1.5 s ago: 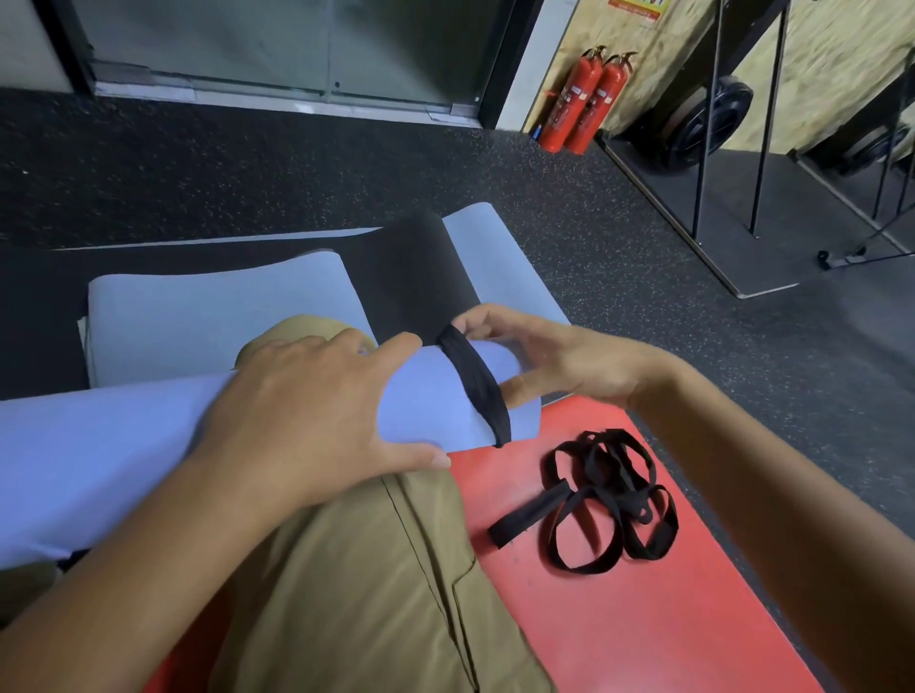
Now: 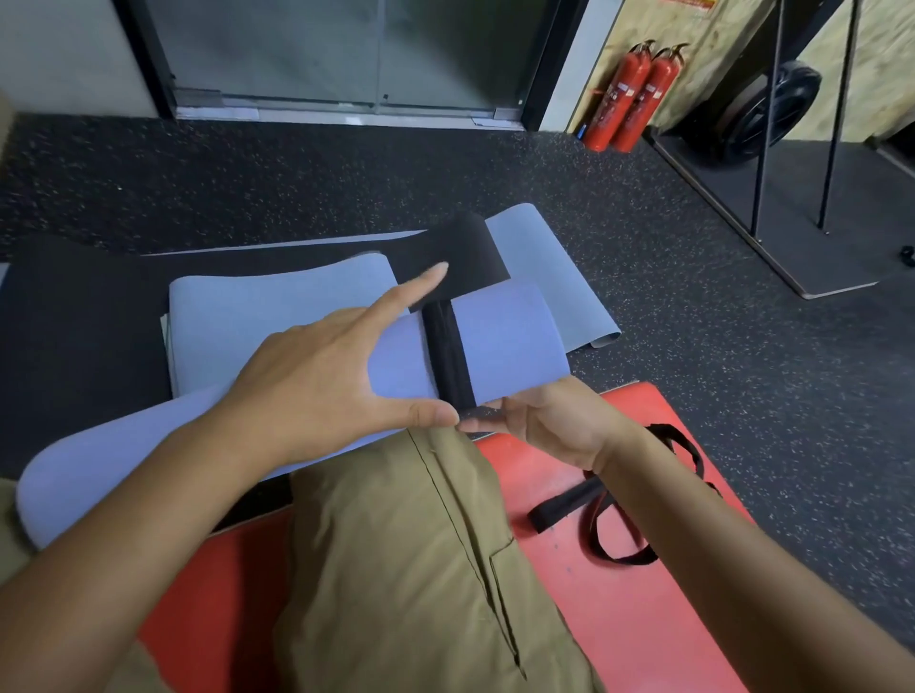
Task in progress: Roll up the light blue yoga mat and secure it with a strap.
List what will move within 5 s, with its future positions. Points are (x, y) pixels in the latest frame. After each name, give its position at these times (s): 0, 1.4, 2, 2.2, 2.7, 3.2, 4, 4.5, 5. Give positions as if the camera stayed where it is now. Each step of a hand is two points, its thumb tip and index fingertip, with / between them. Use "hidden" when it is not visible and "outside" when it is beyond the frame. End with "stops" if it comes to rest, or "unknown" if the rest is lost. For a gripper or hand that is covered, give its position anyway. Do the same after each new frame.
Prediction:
periwinkle blue rolled yoga mat: (293, 407) (241, 445) outside outside outside outside outside stops
black elastic strap: (448, 357) (394, 353) (260, 207) (86, 177) outside outside outside stops
left hand: (467, 419)/(444, 267) (354, 467)/(338, 300) (186, 344)/(130, 189) outside outside outside outside outside outside
right hand: (477, 389)/(453, 382) (467, 330)/(467, 262) (347, 211)/(370, 101) (202, 198)/(198, 77) outside outside outside outside outside

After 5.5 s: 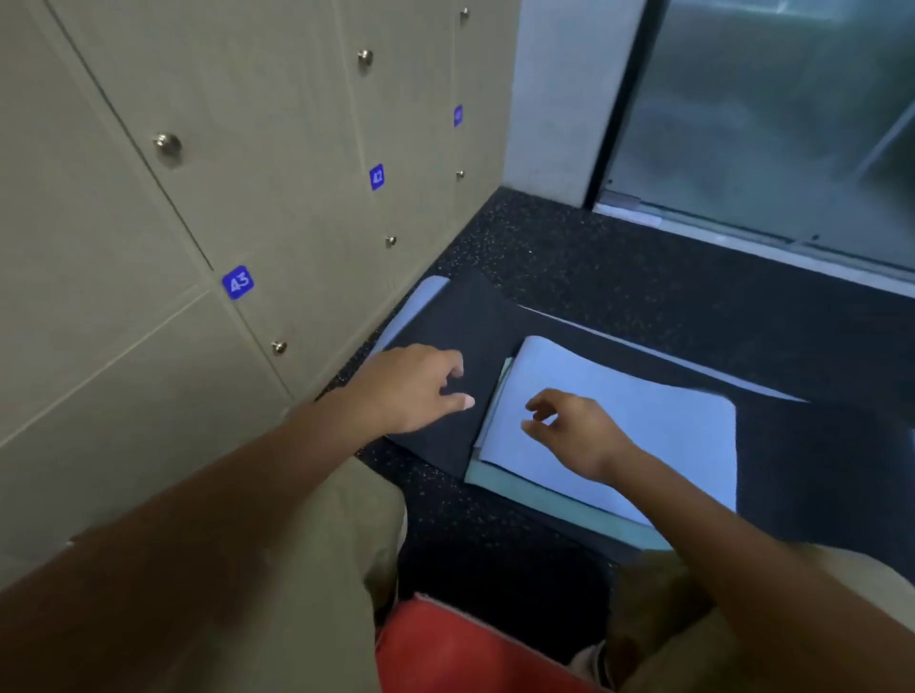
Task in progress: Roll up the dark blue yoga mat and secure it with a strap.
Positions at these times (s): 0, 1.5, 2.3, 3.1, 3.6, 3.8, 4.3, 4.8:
light blue yoga mat: (629, 429) (629, 429) (625, 414) (658, 398) (600, 436) (586, 416) (599, 461) (620, 477)
left hand: (472, 398)/(459, 374) (533, 414)/(515, 400) (571, 399)/(553, 384) (599, 362)/(595, 377) (561, 324)/(567, 331) (530, 333)/(512, 312) (570, 393)/(558, 397) (583, 450)/(551, 449)
right hand: (523, 422)/(530, 409) (515, 475)/(523, 448) (593, 433)/(585, 435) (690, 371)/(701, 355) (636, 427)/(660, 446) (642, 404)/(647, 418) (642, 415)/(651, 408) (858, 538)/(854, 547)

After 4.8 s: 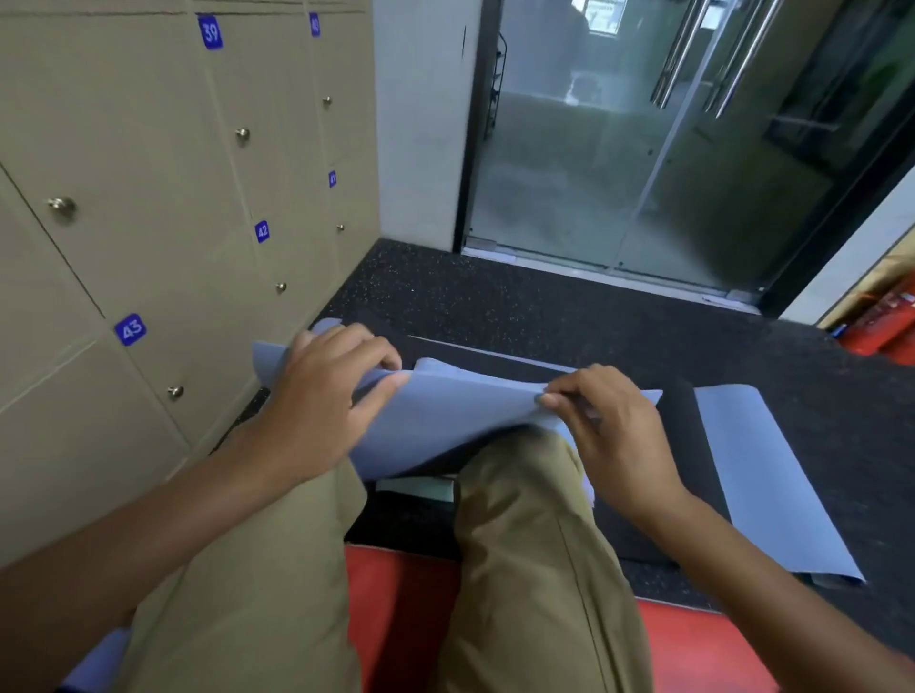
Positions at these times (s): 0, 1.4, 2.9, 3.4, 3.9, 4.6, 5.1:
light blue yoga mat: (450, 412) outside (344, 671) (340, 643) (358, 581) (348, 589) (346, 571)
left hand: (401, 369)/(388, 379) outside outside outside outside outside/(267, 690) (311, 618)/(295, 620)
right hand: (549, 395)/(551, 402) outside outside outside (491, 668)/(529, 677) outside/(525, 667) (475, 632)/(500, 605)

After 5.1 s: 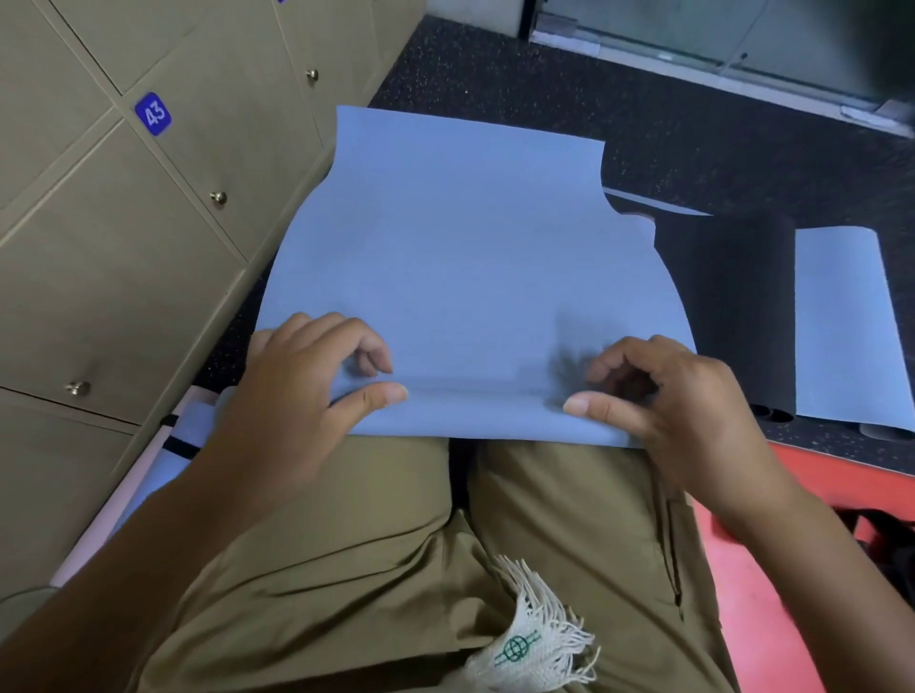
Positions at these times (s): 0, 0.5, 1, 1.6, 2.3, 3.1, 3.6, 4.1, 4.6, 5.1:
light blue yoga mat: (472, 293) (469, 288) (469, 274) (475, 259) (488, 251) (488, 234) (483, 222) (482, 221) (485, 211) (488, 208)
left hand: (401, 381)/(383, 383) (420, 415)/(383, 391) (410, 344)/(392, 355) (435, 382)/(427, 319) (436, 305)/(425, 280) (461, 336)/(450, 261) (457, 287)/(445, 238) (448, 270)/(440, 229) (456, 210)/(449, 221) (475, 248)/(448, 201)
right hand: (570, 407)/(592, 390) (562, 387)/(613, 396) (572, 376)/(599, 367) (567, 318)/(581, 333) (580, 335)/(584, 298) (567, 277)/(578, 269) (535, 317)/(561, 254) (542, 254)/(556, 257) (546, 250)/(559, 226) (548, 208)/(552, 221)

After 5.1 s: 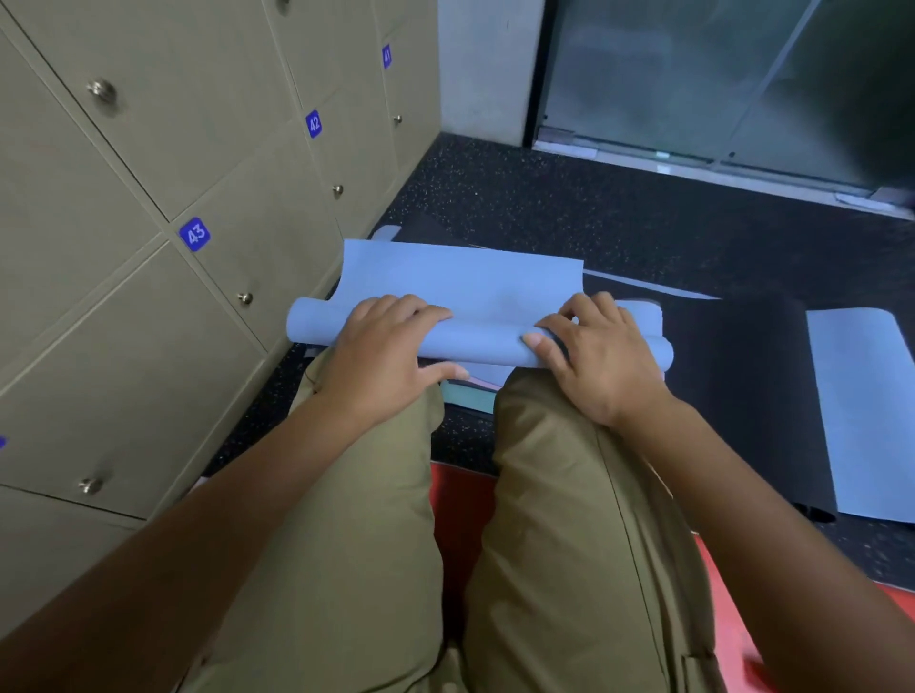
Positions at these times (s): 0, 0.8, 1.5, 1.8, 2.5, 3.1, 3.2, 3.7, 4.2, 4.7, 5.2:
light blue yoga mat: (479, 326) (486, 314) (475, 516) (480, 561) (471, 529) (474, 492) (478, 491) (478, 465) (474, 443) (472, 422) (475, 396)
left hand: (466, 365)/(442, 318) (460, 352)/(416, 301) (458, 642)/(428, 521) outside/(441, 595) (465, 626)/(452, 529) (458, 546)/(462, 500) (461, 555)/(459, 500) (473, 518)/(463, 440) (469, 451)/(461, 406) (473, 468)/(462, 402) (486, 414)/(464, 363)
right hand: (535, 330)/(543, 334) (535, 336)/(564, 306) (573, 605)/(593, 525) (562, 675)/(580, 582) (553, 585)/(558, 525) (560, 531)/(561, 502) (564, 514)/(564, 492) (556, 445)/(561, 451) (538, 506)/(565, 421) (530, 472)/(554, 389) (560, 461)/(583, 387)

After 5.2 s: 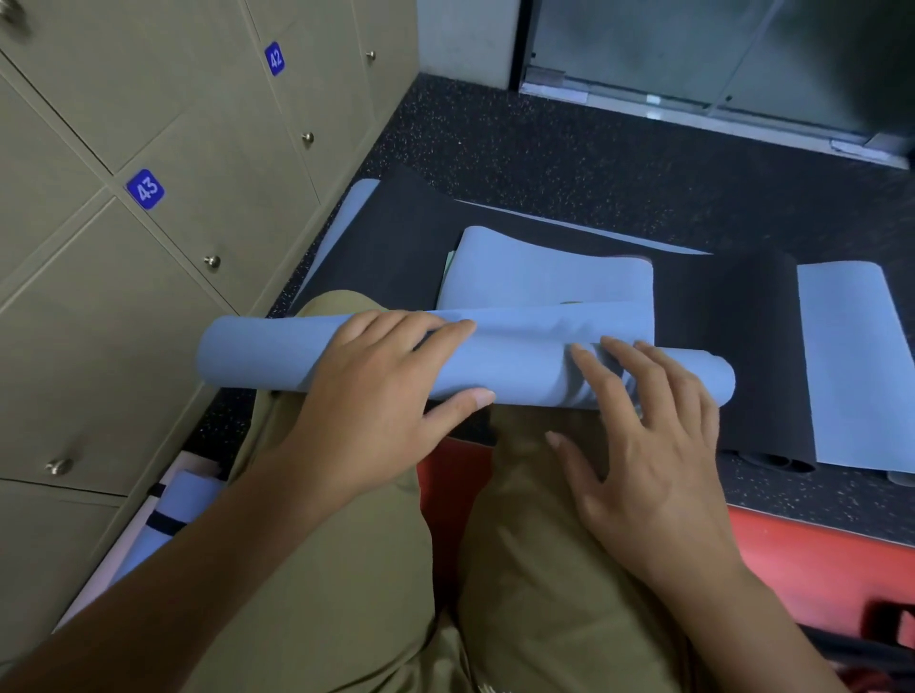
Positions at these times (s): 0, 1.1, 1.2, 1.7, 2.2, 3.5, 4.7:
light blue yoga mat: (469, 364) (488, 263) (518, 221) (625, 203) (578, 314) (597, 314) (764, 248)
left hand: (482, 385)/(456, 328) (524, 295)/(499, 236) (548, 254)/(511, 213) (684, 280)/(623, 163) (646, 387)/(567, 266) (693, 300)/(604, 232) (847, 236)/(769, 110)
right hand: (561, 432)/(586, 353) (599, 267)/(727, 166) (628, 203)/(805, 86) outside (561, 244)/outside (668, 185)/(680, 61) outside/(878, 59)

